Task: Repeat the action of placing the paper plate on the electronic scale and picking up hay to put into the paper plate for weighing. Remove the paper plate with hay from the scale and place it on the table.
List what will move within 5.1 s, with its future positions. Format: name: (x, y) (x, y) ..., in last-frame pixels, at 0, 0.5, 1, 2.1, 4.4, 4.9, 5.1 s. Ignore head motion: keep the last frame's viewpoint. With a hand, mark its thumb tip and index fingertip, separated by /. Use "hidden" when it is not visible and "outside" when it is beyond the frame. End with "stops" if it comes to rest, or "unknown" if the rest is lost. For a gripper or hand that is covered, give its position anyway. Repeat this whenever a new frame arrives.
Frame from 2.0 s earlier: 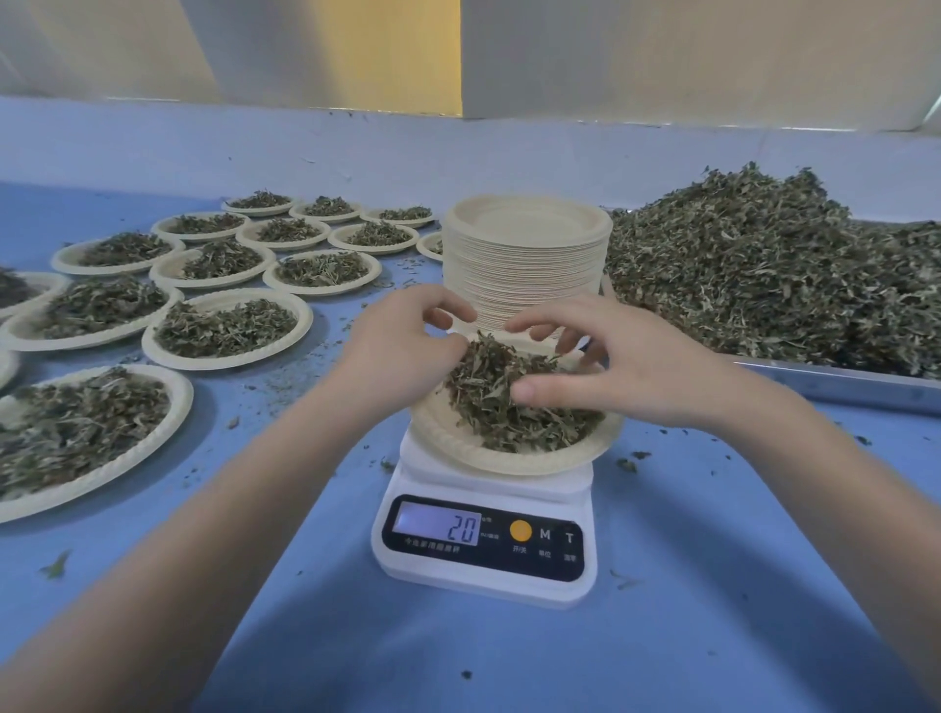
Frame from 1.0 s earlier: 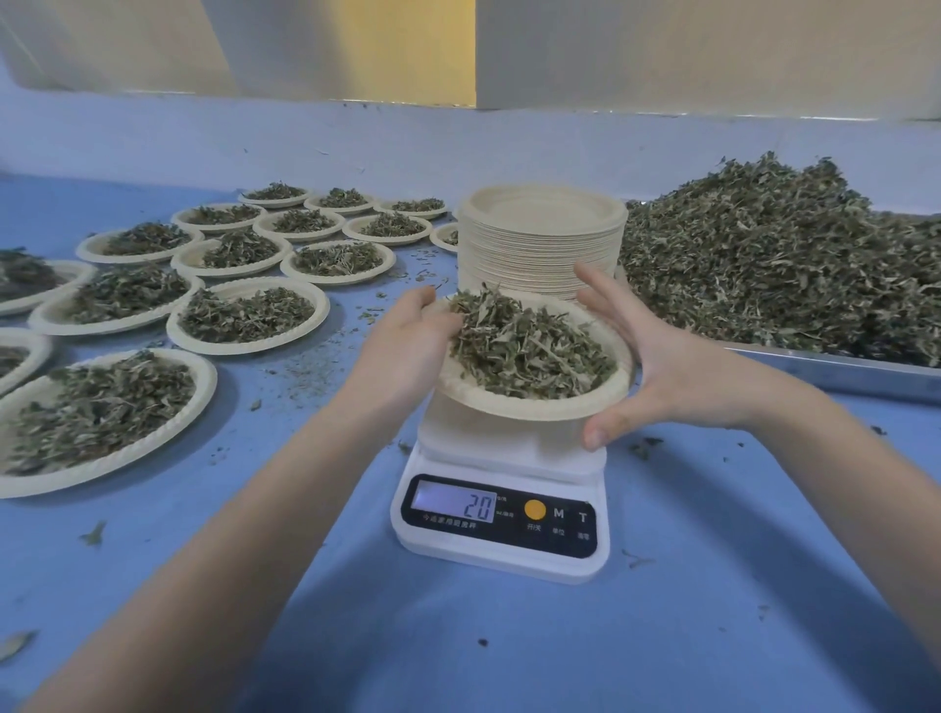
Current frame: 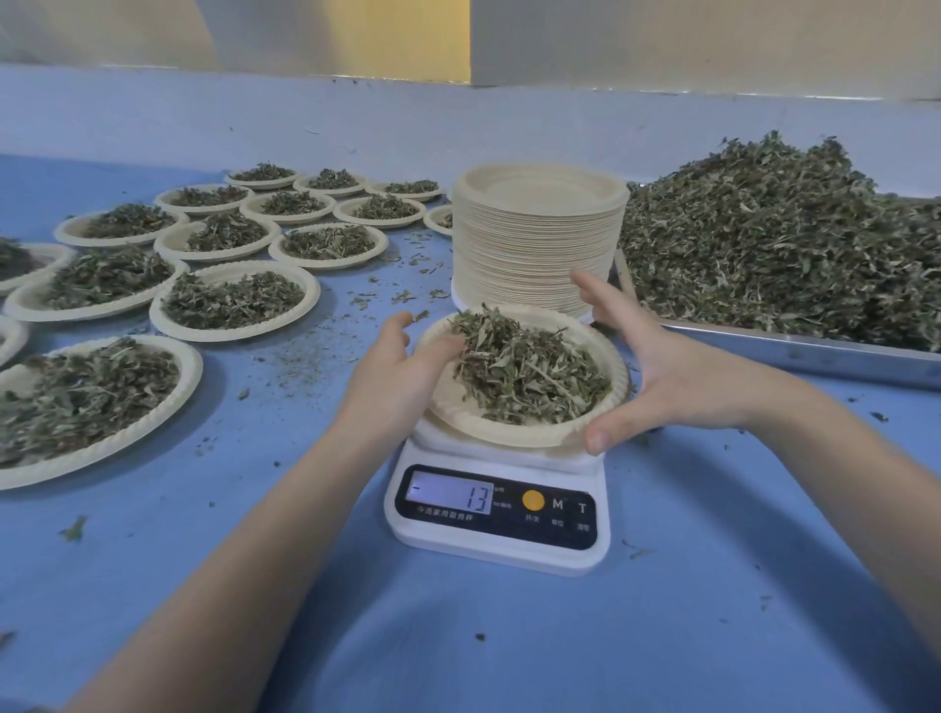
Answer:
paper plate with hay: (522, 375) (522, 376) (523, 374) (33, 228) (268, 179) stops
left hand: (455, 329)/(414, 299) (444, 330)/(405, 295) (451, 335)/(413, 305) outside (243, 183)/(241, 181) (259, 144)/(270, 146) (259, 146)/(251, 138)
right hand: (584, 455)/(561, 266) (580, 450)/(558, 270) (587, 461)/(559, 282) (129, 265)/(161, 177) (295, 179)/(299, 187) (266, 120)/(266, 120) (253, 116)/(256, 115)

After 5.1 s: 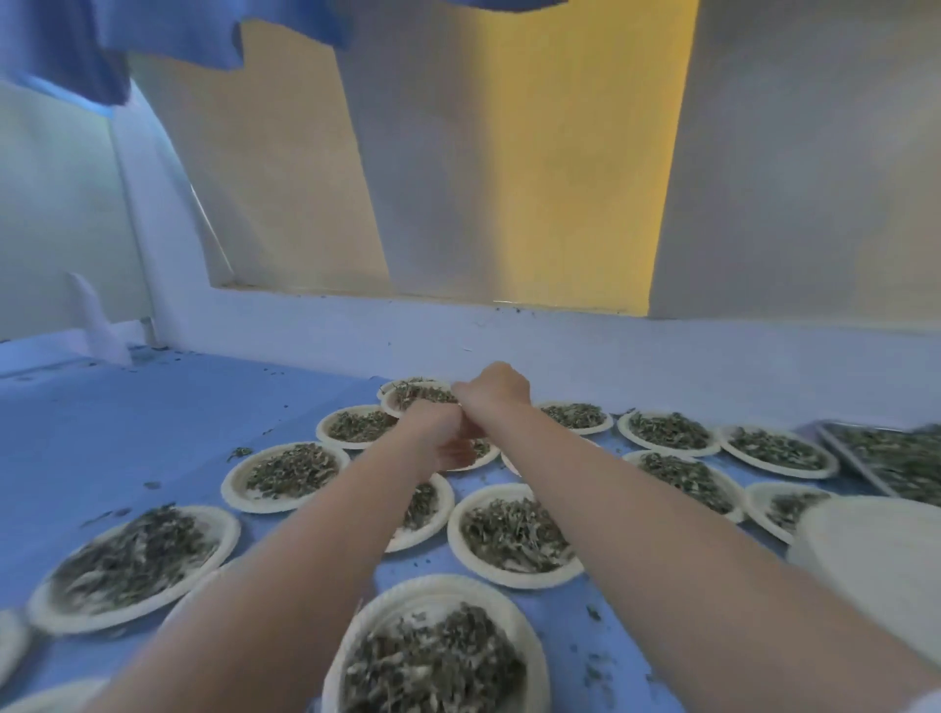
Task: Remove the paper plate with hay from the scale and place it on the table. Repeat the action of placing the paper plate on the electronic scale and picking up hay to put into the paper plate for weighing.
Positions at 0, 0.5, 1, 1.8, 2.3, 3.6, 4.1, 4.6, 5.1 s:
paper plate: (882, 556) (882, 556) (909, 572) outside outside outside stops
left hand: (466, 428)/(466, 428) (860, 565)/(907, 615) (839, 587)/(903, 607) outside outside unknown
right hand: (462, 391)/(474, 401) (881, 525)/outside outside unknown

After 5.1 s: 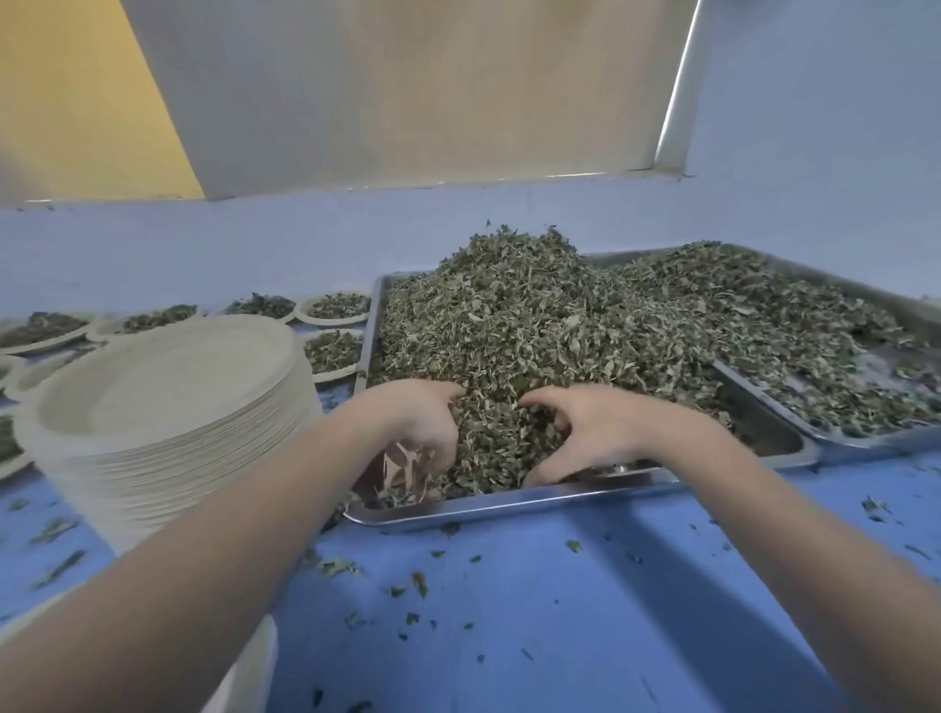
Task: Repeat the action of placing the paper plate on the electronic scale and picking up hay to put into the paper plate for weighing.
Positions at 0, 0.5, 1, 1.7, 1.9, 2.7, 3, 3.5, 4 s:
paper plate: (221, 669) (221, 669) (221, 669) (221, 669) (221, 669) (221, 669) (202, 637) (22, 609) outside
handful of hay: (493, 438) (477, 388) (436, 362) outside outside outside outside outside outside
left hand: (440, 468)/(467, 385) (468, 456)/(470, 368) (441, 426)/(423, 366) outside/(22, 540) outside/(3, 543) (2, 692)/(13, 633) outside outside outside
right hand: (525, 480)/(511, 395) (472, 431)/(455, 377) (434, 417)/(423, 371) outside outside outside outside/(25, 689) outside outside

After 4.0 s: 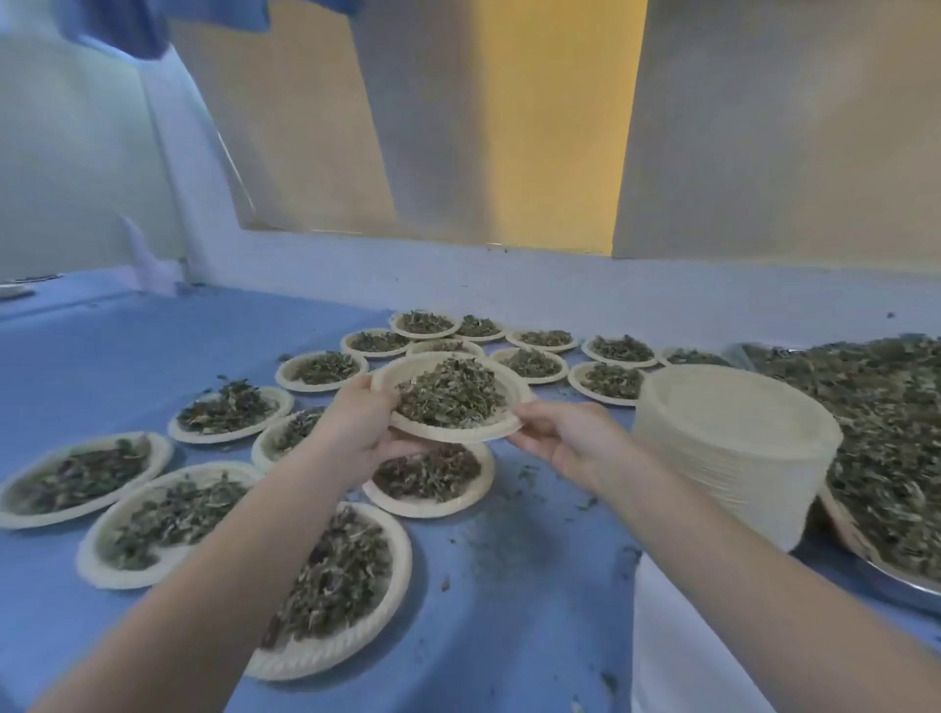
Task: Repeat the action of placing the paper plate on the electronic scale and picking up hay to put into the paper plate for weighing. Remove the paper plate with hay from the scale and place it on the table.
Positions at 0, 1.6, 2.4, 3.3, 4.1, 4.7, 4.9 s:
paper plate: (451, 395) (485, 332) stops
paper plate: (738, 413) (738, 413) (727, 406) (765, 500) (727, 611) (722, 612) (713, 601)
handful of hay: (450, 393) (486, 329) stops
left hand: (398, 399)/(406, 385) (477, 322)/(479, 322) (650, 407)/(650, 401) (653, 470)/(720, 464) (637, 540)/(572, 492) (639, 554)/(574, 499) (679, 576)/(589, 484)
right hand: (509, 417)/(503, 413) (504, 315)/(502, 317) (792, 408)/(794, 416) (882, 497)/(860, 477) (903, 591)/(845, 538) (882, 608)/(852, 548) (906, 629)/(864, 548)

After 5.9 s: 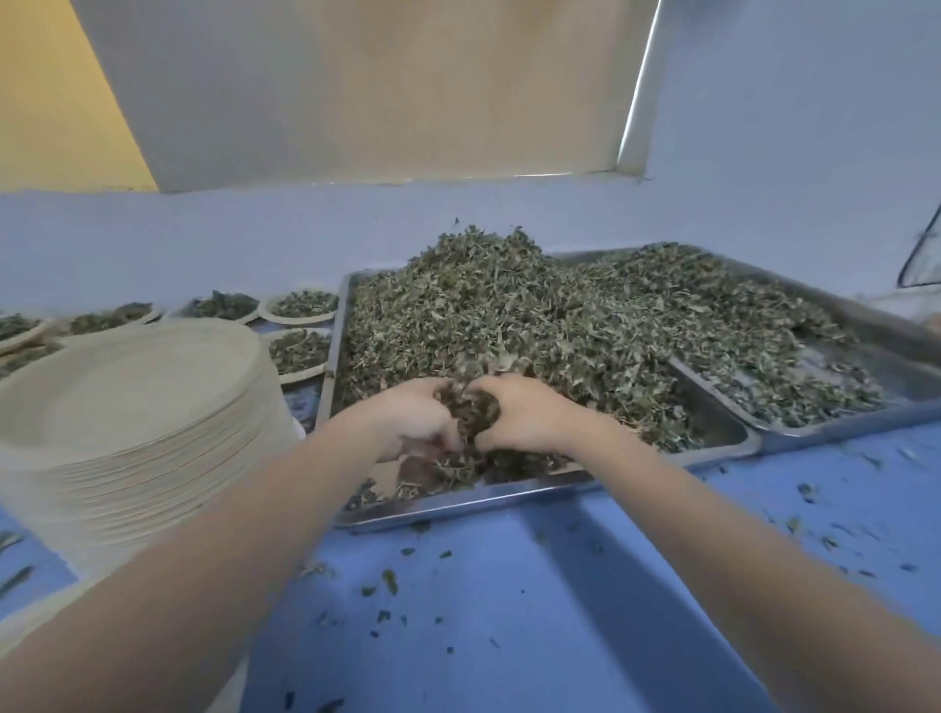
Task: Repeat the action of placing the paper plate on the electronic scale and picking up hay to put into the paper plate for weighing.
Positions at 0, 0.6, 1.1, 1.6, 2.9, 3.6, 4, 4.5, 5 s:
handful of hay: (469, 412) (455, 404) (441, 373) (459, 342) outside stops
pinch of hay: hidden hidden hidden hidden hidden hidden hidden (401, 436) (367, 444)
left hand: (448, 450)/(464, 404) (442, 473)/(442, 370) (431, 444)/(398, 337) (452, 418)/(430, 304) outside outside (192, 564)/(245, 499) (375, 449)/(379, 426) (333, 448)/(369, 412)
right hand: (472, 445)/(467, 387) (459, 438)/(448, 384) (441, 398)/(441, 354) (437, 372)/(432, 322) outside outside/(2, 693) (226, 571)/(239, 505) (372, 478)/(396, 439) (313, 477)/(354, 454)

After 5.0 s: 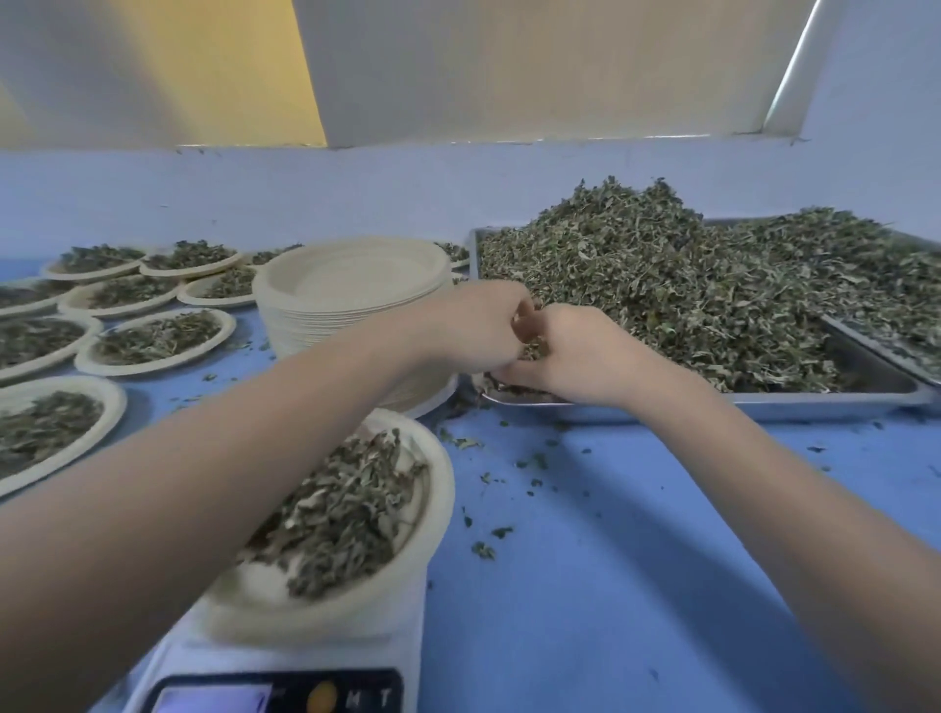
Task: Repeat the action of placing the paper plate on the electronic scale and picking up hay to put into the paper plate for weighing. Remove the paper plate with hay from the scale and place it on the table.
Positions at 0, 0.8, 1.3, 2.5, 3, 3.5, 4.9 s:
paper plate: (324, 526) (336, 496) (219, 457) (268, 245) (282, 253) stops
paper plate: (353, 273) (353, 273) (353, 273) (353, 273) (353, 273) (353, 273) (269, 335)
handful of hay: (335, 512) (329, 486) (214, 444) (274, 245) (292, 253) stops
left hand: (507, 340)/(533, 318) (199, 475)/(200, 423) (34, 464)/(65, 401) (150, 257)/(169, 269) unknown
right hand: (486, 364)/(513, 356) (347, 661)/(405, 415) (160, 639)/(298, 366) (264, 257)/(269, 257) unknown

